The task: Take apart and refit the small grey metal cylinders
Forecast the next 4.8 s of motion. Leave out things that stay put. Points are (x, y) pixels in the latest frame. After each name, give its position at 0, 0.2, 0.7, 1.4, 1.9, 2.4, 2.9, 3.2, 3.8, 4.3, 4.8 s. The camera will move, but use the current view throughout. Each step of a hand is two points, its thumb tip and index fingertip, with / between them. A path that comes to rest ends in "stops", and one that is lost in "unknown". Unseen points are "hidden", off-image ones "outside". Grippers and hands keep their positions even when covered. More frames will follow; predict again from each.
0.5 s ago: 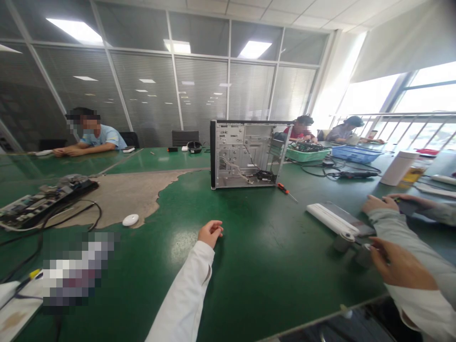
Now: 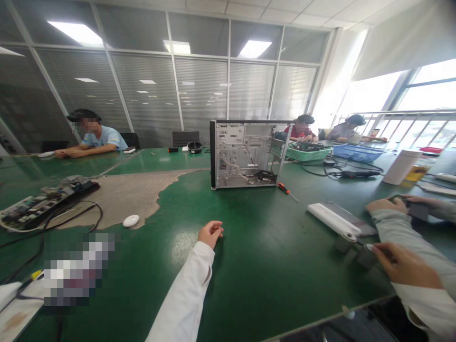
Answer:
small grey metal cylinder: (343, 244) (343, 244) (341, 241) (223, 226) (223, 225) (226, 222) (227, 221) (225, 225) (228, 226) (226, 224) (219, 223)
left hand: (220, 231)/(222, 225) (221, 231)/(222, 225) (220, 231)/(222, 225) (213, 231)/(216, 220) (213, 232)/(218, 223) (215, 235)/(221, 223) (218, 235)/(222, 223) (227, 233)/(226, 216) (227, 233)/(228, 220) (227, 231)/(227, 219) (223, 226)/(217, 219)
right hand: (374, 251)/(376, 249) (372, 250)/(373, 243) (339, 240)/(337, 234) (224, 235)/(225, 214) (227, 233)/(222, 220) (229, 223)/(233, 214) (233, 218)/(232, 215) (230, 220)/(229, 218) (230, 219)/(227, 223) (230, 218)/(227, 225) (230, 223)/(229, 223)

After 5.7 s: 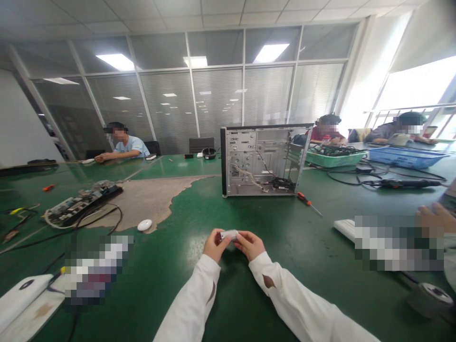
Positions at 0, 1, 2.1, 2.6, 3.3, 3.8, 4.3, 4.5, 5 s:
left hand: (230, 237)/(225, 234) (237, 249)/(233, 241) (210, 234)/(205, 232) (215, 240)/(214, 234) (235, 251)/(233, 239) (231, 246)/(228, 234) stops
right hand: (237, 235)/(237, 233) (235, 244)/(233, 234) (247, 239)/(245, 233) (246, 233)/(252, 235) (232, 236)/(233, 237) (243, 240)/(241, 240) (261, 228)/(259, 226) (260, 230)/(256, 229) (260, 230)/(256, 229)

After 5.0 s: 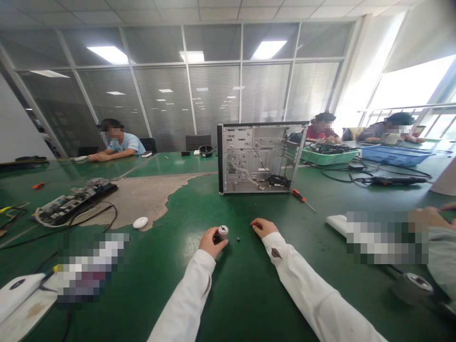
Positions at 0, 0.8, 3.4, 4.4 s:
small grey metal cylinder: (222, 234) (223, 234) (433, 311) (396, 286)
left hand: (226, 241)/(223, 231) (225, 242)/(223, 230) (210, 225)/(213, 222) (193, 234)/(195, 231)
right hand: (256, 227)/(252, 226) (251, 232)/(247, 230) (409, 299)/(448, 285) (315, 279)/(304, 262)

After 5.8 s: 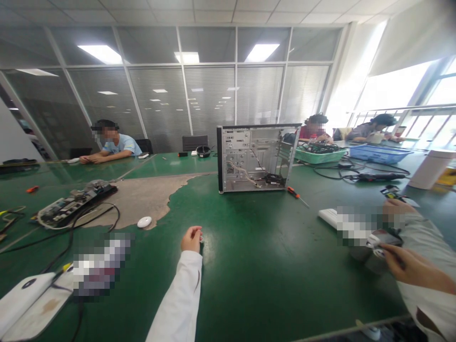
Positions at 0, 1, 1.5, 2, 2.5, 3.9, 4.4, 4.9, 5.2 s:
small grey metal cylinder: (360, 251) (318, 239) (308, 236) (230, 236) (229, 236) (226, 229) stops
left hand: (199, 230)/(201, 228) (199, 230)/(200, 228) (199, 231)/(200, 228) (202, 228)/(204, 226) (213, 229)/(216, 227) (227, 239)/(222, 226) (223, 236)/(221, 230) (227, 236)/(223, 229) (223, 238)/(224, 230)

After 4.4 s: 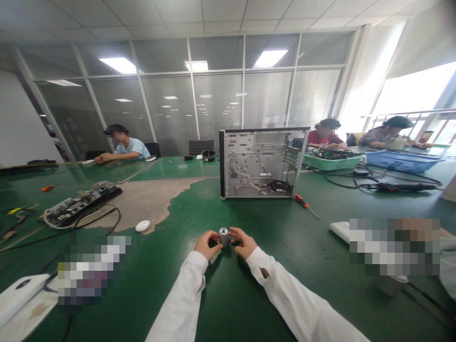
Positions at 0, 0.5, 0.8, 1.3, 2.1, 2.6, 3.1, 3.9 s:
small grey metal cylinder: (224, 237) (224, 237) (226, 238) (227, 238) (234, 232) (235, 232) (244, 237) (244, 235)
right hand: (239, 249)/(230, 229) (241, 247)/(233, 227) (234, 247)/(227, 231) (229, 243)/(227, 230) (236, 227)/(234, 232) (237, 227)/(235, 232) (244, 229)/(237, 230) (243, 228)/(240, 234)

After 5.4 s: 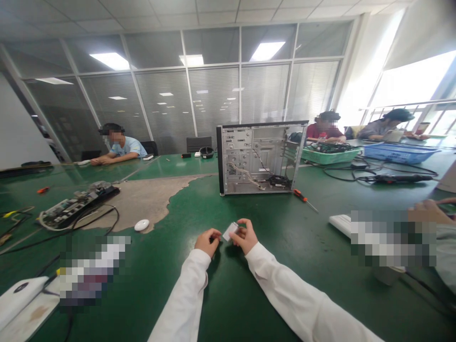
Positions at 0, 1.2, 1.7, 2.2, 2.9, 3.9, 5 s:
left hand: (217, 240)/(221, 236) (216, 240)/(221, 237) (217, 241)/(221, 237) (217, 244)/(223, 236) (223, 249)/(226, 237) stops
right hand: (231, 235)/(239, 225) (250, 219)/(251, 221) (253, 216)/(259, 225) (237, 232)/(244, 232) (228, 232)/(228, 231) (255, 225)/(251, 222) (242, 243)/(234, 227)

